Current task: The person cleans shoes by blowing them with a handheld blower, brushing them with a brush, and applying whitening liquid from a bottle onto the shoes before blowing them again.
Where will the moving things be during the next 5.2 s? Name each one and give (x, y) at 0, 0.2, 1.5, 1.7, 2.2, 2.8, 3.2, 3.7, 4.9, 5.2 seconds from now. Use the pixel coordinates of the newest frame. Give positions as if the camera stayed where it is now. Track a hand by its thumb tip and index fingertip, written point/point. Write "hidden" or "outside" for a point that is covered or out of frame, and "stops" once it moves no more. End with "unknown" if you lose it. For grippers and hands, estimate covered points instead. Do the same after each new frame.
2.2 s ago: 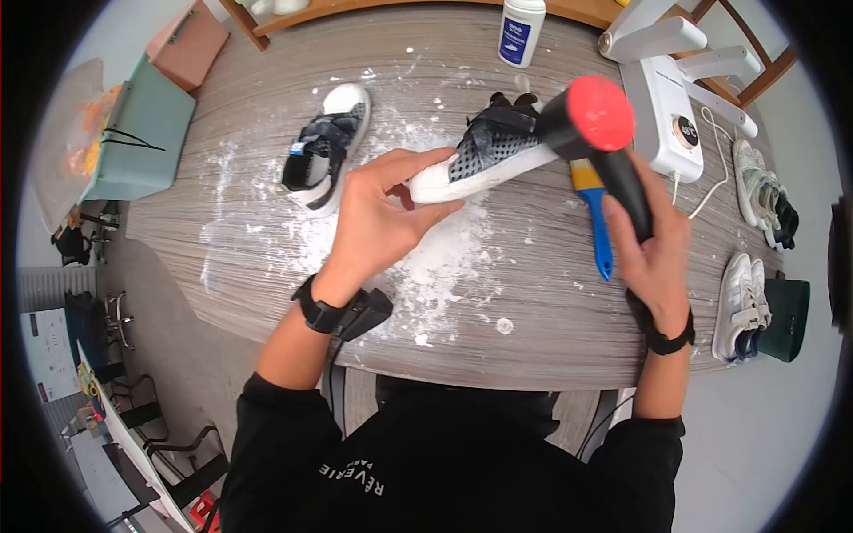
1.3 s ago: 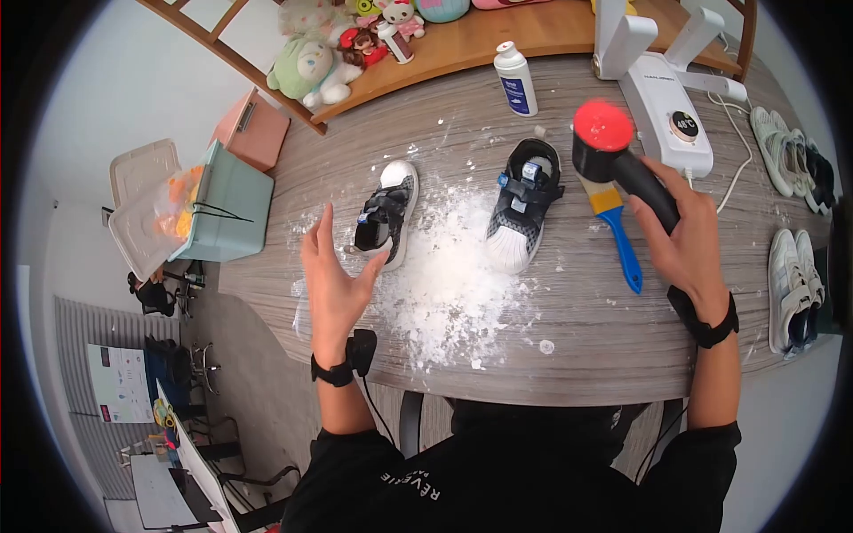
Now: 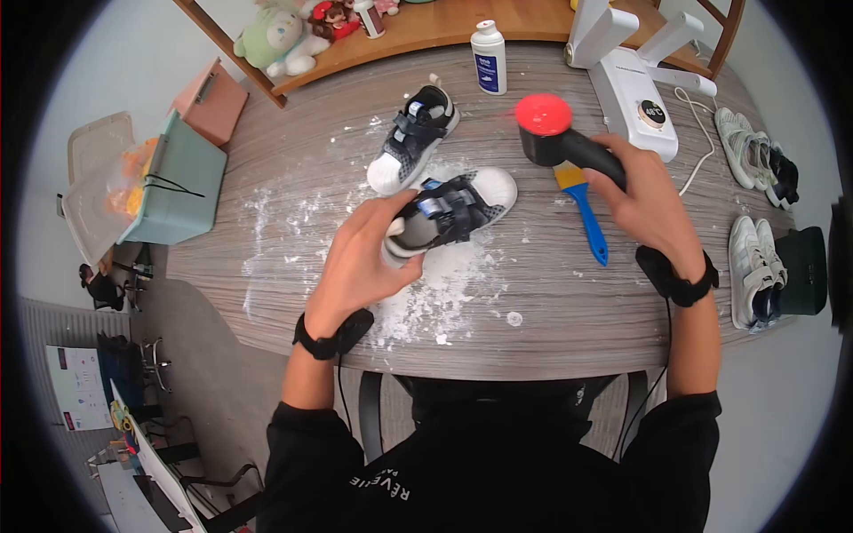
black handheld blower with red cap: (560, 141) (562, 155) (581, 164) (578, 166) (575, 163) (570, 165) (563, 162) (550, 175) (558, 162) (546, 184)
black sneaker with white toe: (450, 212) (491, 205) (490, 209) (491, 210) (482, 207) (472, 198) (468, 189) (470, 190) (478, 194) (466, 203)
left hand: (415, 255)/(415, 193) (449, 240)/(458, 180) (447, 246)/(446, 193) (448, 246)/(450, 196) (448, 240)/(434, 193) (445, 223)/(426, 187) (436, 208)/(424, 192) (445, 214)/(436, 198) (452, 232)/(443, 202) (455, 232)/(446, 191)
right hand: (586, 178)/(588, 154) (591, 191)/(588, 156) (597, 188)/(595, 159) (601, 192)/(594, 175) (598, 199)/(594, 161) (590, 206)/(588, 165) (584, 207)/(585, 167) (573, 219)/(574, 177) (578, 207)/(583, 168) (575, 227)/(574, 180)

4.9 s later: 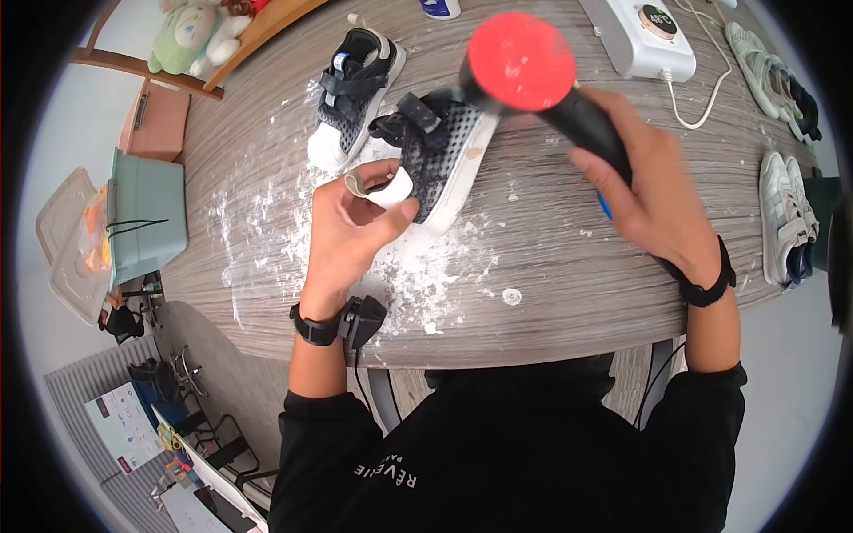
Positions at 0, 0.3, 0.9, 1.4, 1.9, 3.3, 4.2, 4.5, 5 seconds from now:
black handheld blower with red cap: (540, 93) (525, 128) (550, 94) (564, 76) (552, 87) (491, 169) (565, 90) (567, 97) (471, 179)
black sneaker with white toe: (437, 152) (422, 169) (456, 153) (470, 161) (476, 164) (497, 173) (480, 167) (479, 169) (450, 194)
left hand: (413, 208)/(398, 168) (416, 208)/(395, 156) (409, 218)/(406, 159) (391, 221)/(419, 166) (392, 224)/(432, 174) (410, 236)/(442, 199) (437, 245)/(423, 174) (430, 235)/(404, 159) (419, 249)/(392, 188)
right hand: (577, 154)/(578, 98) (576, 188)/(567, 119) (584, 147)/(585, 102) (599, 137)/(598, 86) (597, 142)/(595, 84) (551, 212)/(535, 144) (601, 153)/(601, 109) (599, 156)/(588, 84) (526, 224)/(486, 151)

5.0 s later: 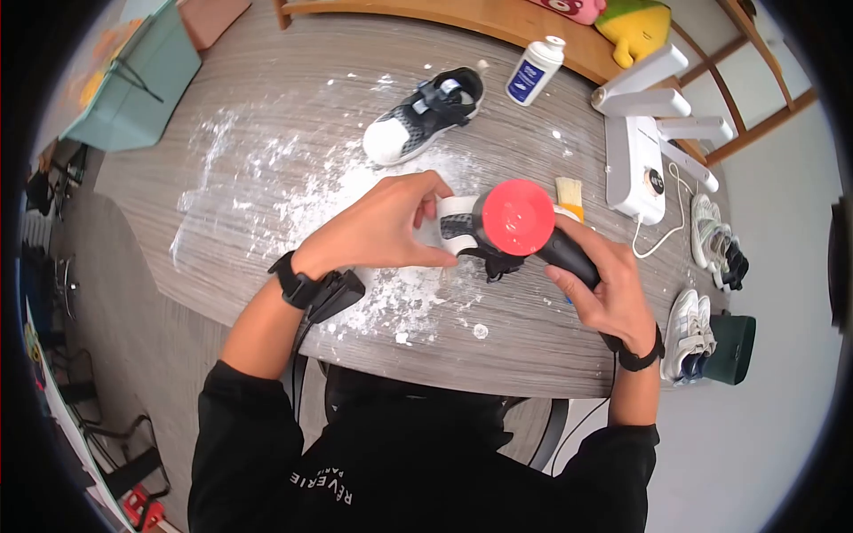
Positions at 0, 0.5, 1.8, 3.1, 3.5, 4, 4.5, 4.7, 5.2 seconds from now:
black handheld blower with red cap: (528, 232) (521, 199) (614, 239) (613, 227) (566, 229) (564, 217) (588, 203) (608, 192) (601, 221)
black sneaker with white toe: (493, 235) (494, 233) (504, 234) (509, 199) (509, 166) (491, 164) (484, 205) (490, 203) (497, 215)
left hand: (450, 264)/(444, 207) (444, 264)/(440, 203) (445, 263)/(442, 210) (453, 230)/(440, 203) (456, 207)/(455, 233) (460, 206)/(449, 225) (456, 204)/(441, 201) (454, 237)/(454, 203) (444, 261)/(455, 245)
right hand: (548, 275)/(551, 220) (552, 239)/(543, 185) (607, 281)/(616, 241) (622, 248)/(590, 239) (556, 269)/(556, 245) (582, 241)/(548, 229) (594, 235)/(576, 219) (602, 236)/(609, 202) (601, 255)/(633, 220)

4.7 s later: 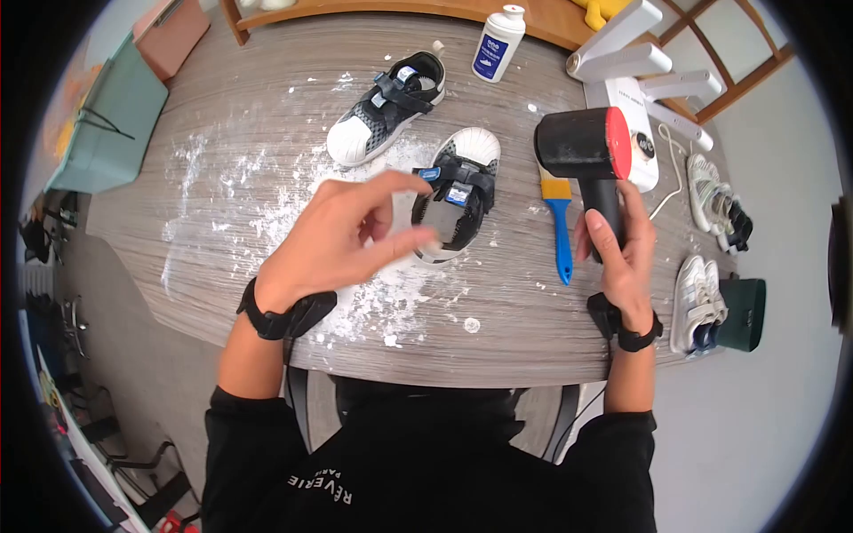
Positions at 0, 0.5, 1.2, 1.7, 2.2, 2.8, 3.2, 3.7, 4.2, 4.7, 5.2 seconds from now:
black handheld blower with red cap: (589, 163) (584, 196) (503, 274) (493, 285) (511, 270) (526, 257) (544, 231) (556, 217) (570, 202) (560, 207) (552, 215)
black sneaker with white toe: (457, 192) (469, 202) (472, 173) (476, 185) (483, 181) (480, 184) (464, 210) (472, 208) stops
left hand: (422, 233)/(419, 196) (419, 258)/(427, 240) (413, 209)/(420, 185) (430, 247)/(429, 214) (442, 245)/(440, 224) (445, 268)/(452, 259) (426, 281)/(430, 271) (420, 270)/(428, 258) stops
right hand: (587, 211)/(593, 173) (590, 232)/(620, 191) (549, 284)/(538, 255) (540, 286)/(531, 258) (544, 291)/(549, 245) (555, 290)/(558, 243) (564, 278)/(565, 234) (571, 256)/(580, 207) (576, 246)/(585, 199) (569, 252)/(581, 202) (564, 258)/(572, 208)

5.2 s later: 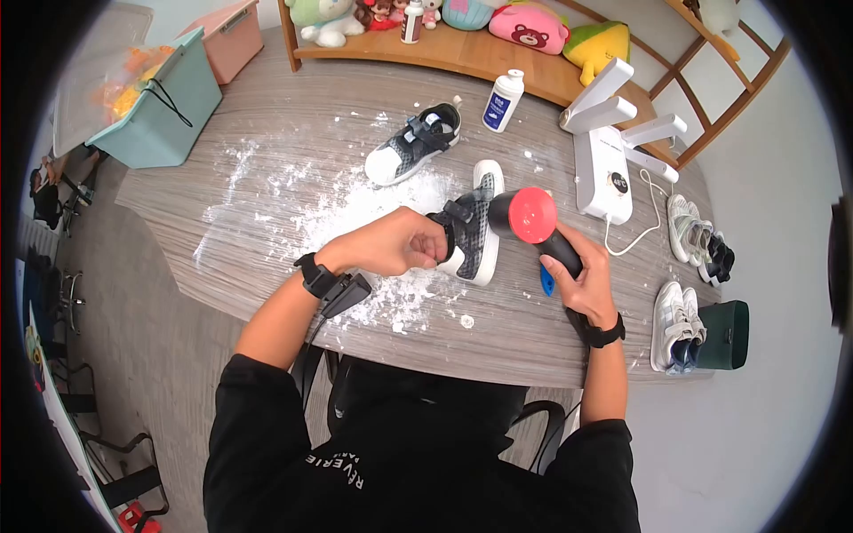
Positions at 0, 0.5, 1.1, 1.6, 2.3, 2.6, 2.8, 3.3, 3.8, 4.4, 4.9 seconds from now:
black handheld blower with red cap: (533, 227) (527, 235) (526, 237) (525, 239) (519, 247) (519, 248) (502, 269) (511, 248) (504, 251) (503, 267) (517, 242)
right hand: (542, 259)/(549, 221) (536, 270)/(540, 232) (535, 270)/(541, 230) (535, 268)/(542, 229) (531, 275)/(536, 235) (532, 277)/(536, 235) (528, 290)/(524, 247) (531, 276)/(533, 234) (522, 279)/(523, 236) (528, 290)/(528, 244) (536, 269)/(540, 226)

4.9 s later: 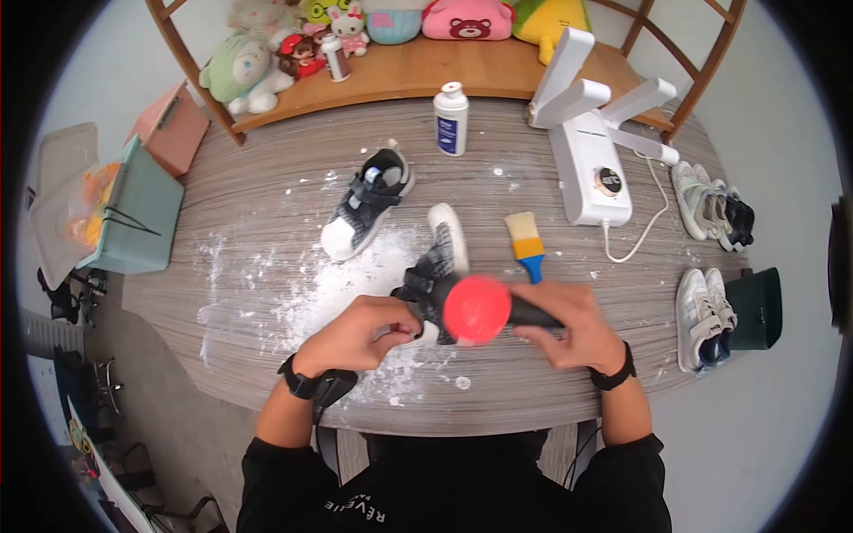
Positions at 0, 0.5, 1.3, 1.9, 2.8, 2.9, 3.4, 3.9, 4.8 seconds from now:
black handheld blower with red cap: (488, 308) (522, 248) (537, 231) (560, 223) (490, 307) (491, 291) (503, 251) (481, 194) (467, 249)
black sneaker with white toe: (436, 272) (439, 295) (443, 292) (451, 291) (439, 261) (434, 260) (430, 253) (429, 252) (419, 262)
left hand: (406, 341)/(413, 331) (397, 340)/(403, 336) (388, 306)/(395, 303) (402, 347)/(396, 318) (396, 318)/(400, 304) (398, 315)/(401, 305) (394, 307)/(400, 298) (396, 302)/(400, 304) (398, 306)/(392, 311)
right hand: (518, 331)/(510, 286) (534, 285)/(544, 240) (549, 266)/(559, 230) (568, 261)/(579, 230) (521, 338)/(517, 295) (515, 331)/(516, 291) (517, 295)/(523, 269) (491, 229)/(506, 219) (471, 299)/(490, 277)

